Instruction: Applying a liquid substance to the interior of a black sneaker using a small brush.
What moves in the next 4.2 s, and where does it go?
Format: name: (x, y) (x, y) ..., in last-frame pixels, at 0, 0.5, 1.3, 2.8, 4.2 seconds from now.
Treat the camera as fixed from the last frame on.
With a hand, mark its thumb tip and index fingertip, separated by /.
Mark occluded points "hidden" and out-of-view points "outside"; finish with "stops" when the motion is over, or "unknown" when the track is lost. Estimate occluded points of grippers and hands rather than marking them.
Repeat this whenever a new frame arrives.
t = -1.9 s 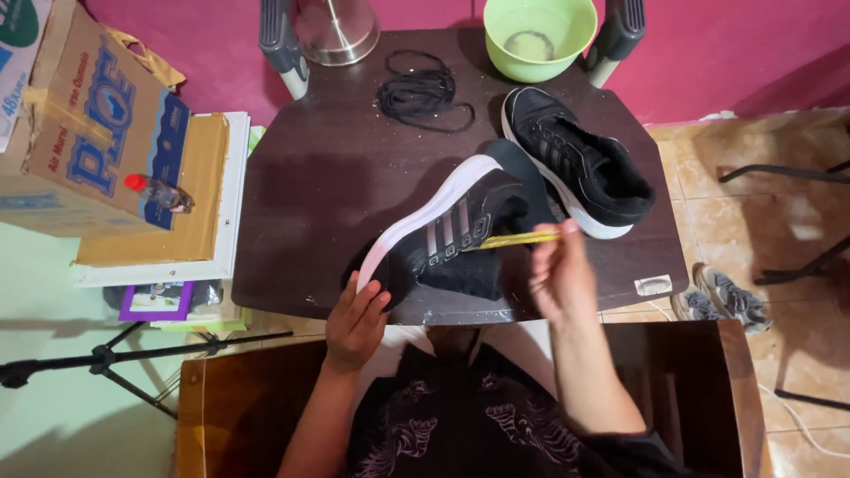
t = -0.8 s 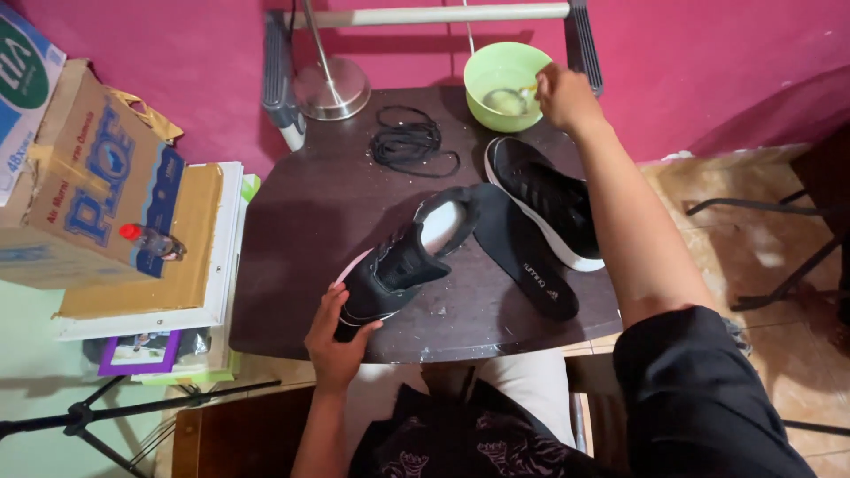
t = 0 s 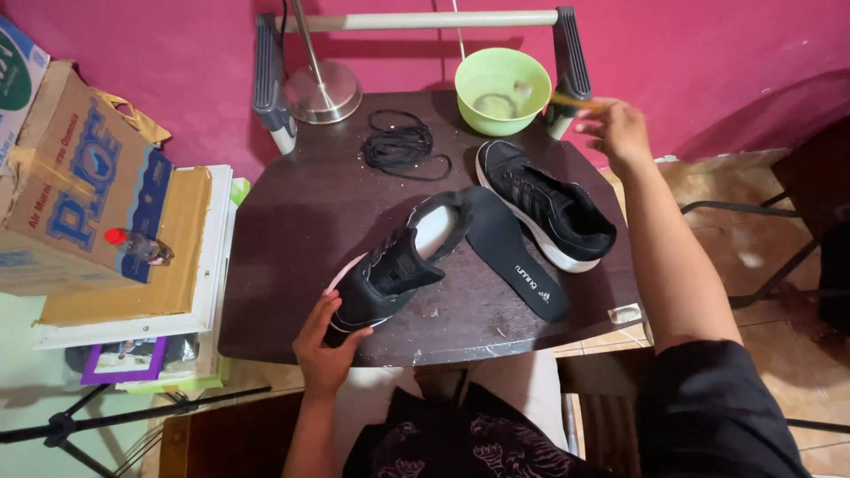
black sneaker with white sole: (396, 266) (400, 263) (415, 268) (421, 274) (421, 277)
yellow toothbrush: (560, 98) (555, 101) (477, 243) (482, 267) (472, 283)
left hand: (370, 328)/(339, 301) (373, 328)/(341, 303) (385, 342)/(369, 326) (378, 337)/(364, 320) (387, 329)/(358, 305)
right hand: (617, 100)/(587, 104) (599, 104)/(578, 103) (508, 218)/(492, 237) (506, 249)/(485, 257) (490, 268)/(467, 277)

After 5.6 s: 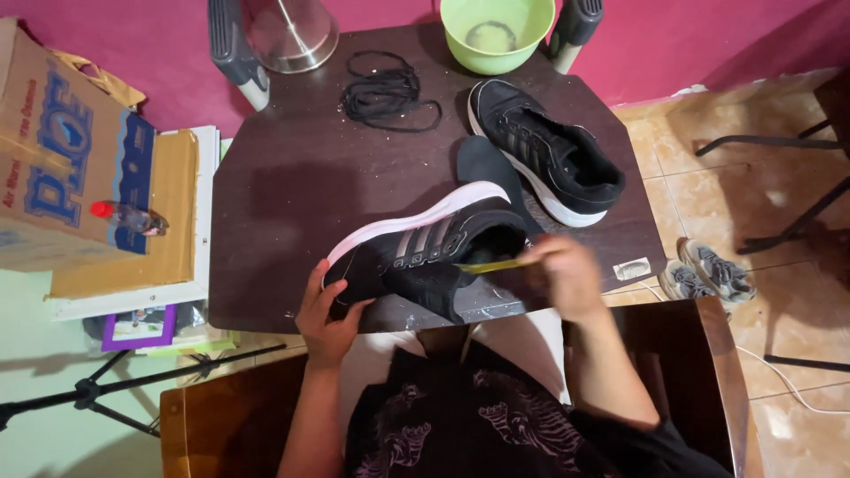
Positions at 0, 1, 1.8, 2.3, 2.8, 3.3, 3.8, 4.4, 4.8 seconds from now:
yellow toothbrush: (495, 266) (532, 245) (506, 292) (539, 282) (492, 291) (501, 273) (532, 249) (520, 280) (504, 263)
right hand: (559, 246)/(526, 260) (593, 274)/(571, 264) (599, 339)/(567, 320) (643, 331)/(613, 314) (533, 315)/(516, 302) (558, 293)/(535, 294) (592, 291)/(576, 278) (611, 304)/(582, 296) (558, 286)/(535, 273)

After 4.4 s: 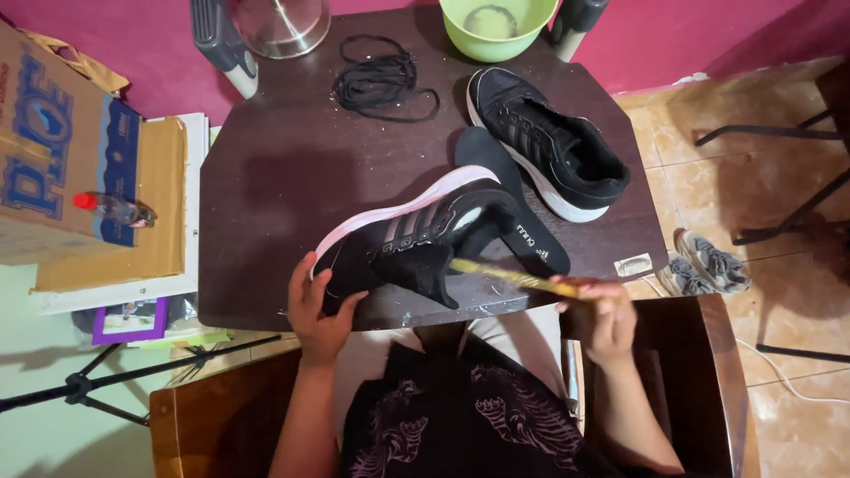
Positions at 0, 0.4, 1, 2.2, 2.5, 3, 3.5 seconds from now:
black sneaker with white sole: (410, 239) (410, 237) (417, 239) (414, 233) (412, 228) (396, 230) (384, 223)
yellow toothbrush: (518, 278) (502, 262) (515, 219) (535, 202) (519, 200) outside outside
left hand: (364, 290)/(330, 271) (366, 290)/(332, 270) (370, 296)/(342, 284) (368, 292)/(341, 281) (367, 291)/(340, 279) (360, 290)/(327, 272) (350, 287)/(318, 259)
right hand: (611, 304)/(582, 295) (557, 286)/(534, 272) (580, 201)/(568, 209) (621, 185)/(606, 191) (590, 187)/(575, 193) outside/(620, 8) outside

